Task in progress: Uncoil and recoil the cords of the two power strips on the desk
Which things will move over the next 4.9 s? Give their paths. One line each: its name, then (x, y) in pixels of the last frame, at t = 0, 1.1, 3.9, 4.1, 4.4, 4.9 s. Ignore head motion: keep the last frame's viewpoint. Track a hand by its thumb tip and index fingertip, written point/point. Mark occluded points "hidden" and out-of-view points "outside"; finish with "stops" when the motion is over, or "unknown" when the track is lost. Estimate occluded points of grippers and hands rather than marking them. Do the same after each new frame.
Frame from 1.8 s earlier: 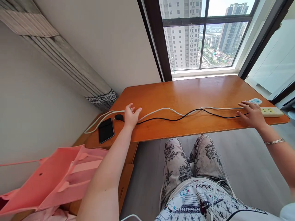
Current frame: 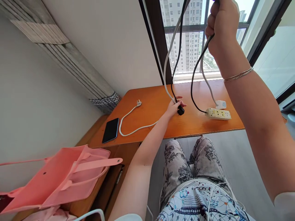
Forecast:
two power strips with black and white cords: (203, 98) (193, 108) (186, 111) (185, 111) (189, 111) (193, 114)
left hand: (182, 100)/(182, 98) (187, 100)/(182, 106) (191, 106)/(192, 110) (189, 105)/(190, 111) (187, 102)/(190, 111) (194, 109)/(193, 112)
right hand: outside/(215, 1) (250, 31)/(232, 61) (194, 95)/(193, 101) (193, 97)/(192, 102) (194, 106)/(193, 108) (187, 111)/(175, 106)

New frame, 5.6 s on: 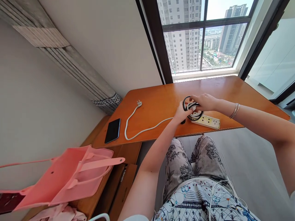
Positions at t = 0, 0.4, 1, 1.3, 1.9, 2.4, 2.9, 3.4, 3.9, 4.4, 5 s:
two power strips with black and white cords: (196, 114) (198, 114) (198, 116) (198, 114) (197, 111) (198, 110) (198, 107) (197, 108) (196, 107) (199, 107) (199, 97)
left hand: (193, 110)/(189, 104) (193, 108)/(193, 103) (194, 108)/(194, 108) (194, 106)/(193, 107) (198, 112)/(193, 103) (198, 110)/(194, 98) (195, 106)/(189, 97) (193, 105)/(187, 97) (196, 106)/(184, 93) (198, 106)/(194, 100) (172, 97)/(177, 99)
right hand: (196, 107)/(191, 101) (199, 108)/(193, 101) (200, 105)/(198, 105) stops

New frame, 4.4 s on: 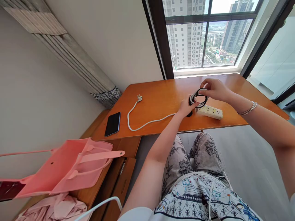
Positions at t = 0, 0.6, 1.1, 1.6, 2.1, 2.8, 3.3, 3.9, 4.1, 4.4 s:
two power strips with black and white cords: (201, 104) (202, 93) (211, 91) (206, 99) (193, 111) (192, 102) (192, 104) (203, 102) (205, 104) (214, 108)
left hand: (199, 102)/(196, 97) (174, 93)/(179, 94) (141, 116)/(136, 111) (162, 87)/(165, 86) (193, 77)/(190, 71) (218, 121)/(216, 110) (220, 111)/(219, 101) (213, 150)/(220, 153) (197, 160)/(208, 164) (180, 125)/(182, 117)
right hand: (198, 93)/(200, 92) (202, 68)/(203, 65) (213, 62)/(218, 56) (200, 76)/(199, 68) (190, 84)/(188, 81) (191, 79)/(191, 77) (193, 79)/(194, 75) (202, 73)/(205, 73) (206, 76)/(209, 75) (223, 79)/(222, 78)

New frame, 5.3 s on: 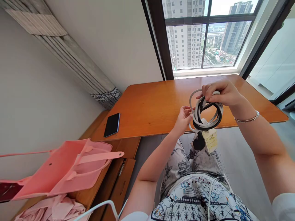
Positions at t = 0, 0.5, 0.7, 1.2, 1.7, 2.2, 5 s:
two power strips with black and white cords: (207, 124) (201, 117) (202, 115) (199, 118) (199, 120) (198, 113) (133, 105)
left hand: (194, 111)/(190, 108) (184, 112)/(181, 110) (185, 112)/(181, 113) (184, 113)/(179, 111) (182, 116)/(180, 109) (183, 117)/(183, 112) (136, 105)/(128, 105)
right hand: (207, 101)/(207, 100) (204, 90)/(205, 89) (203, 89)/(204, 87) (198, 96)/(199, 93) (194, 98)/(195, 97) (199, 84)/(199, 83) (188, 109)/(186, 109)

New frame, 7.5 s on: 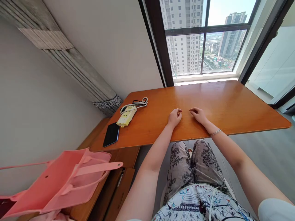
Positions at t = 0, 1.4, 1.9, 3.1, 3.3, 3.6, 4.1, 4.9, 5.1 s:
two power strips with black and white cords: (130, 112) (130, 112) (130, 112) (130, 112) (130, 112) (130, 112) (128, 113) (169, 105) (181, 106)
left hand: (180, 114)/(182, 112) (181, 115)/(183, 113) (181, 115)/(183, 113) (181, 116)/(184, 115) (178, 113)/(180, 111) (153, 108)/(152, 101) (140, 107)/(141, 101) (175, 104)/(177, 100) (187, 106)/(191, 100)
right hand: (190, 112)/(189, 111) (190, 112)/(188, 112) (190, 113)/(188, 113) (188, 116)/(186, 116) (188, 116)/(186, 117) (187, 119)/(185, 119) (187, 120)/(185, 120) (188, 113)/(193, 100) (189, 111)/(197, 97)

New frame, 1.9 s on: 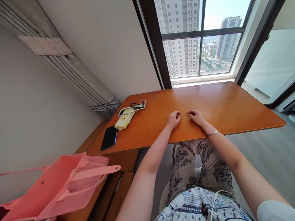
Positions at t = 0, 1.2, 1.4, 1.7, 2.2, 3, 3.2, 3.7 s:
two power strips with black and white cords: (128, 115) (128, 115) (128, 115) (128, 115) (126, 116) (166, 107) (178, 108) (178, 111)
left hand: (179, 117)/(181, 115) (179, 118)/(182, 116) (176, 115)/(177, 112) (151, 110)/(150, 104) (139, 110)/(139, 104) (173, 106)/(175, 102) (185, 108)/(188, 102) (186, 109)/(193, 105)
right hand: (187, 114)/(186, 115) (186, 117)/(184, 117) (186, 118)/(184, 119) (185, 120)/(183, 120) (185, 121)/(182, 121) (185, 115)/(190, 101) (187, 112)/(194, 98) (189, 112)/(190, 102)

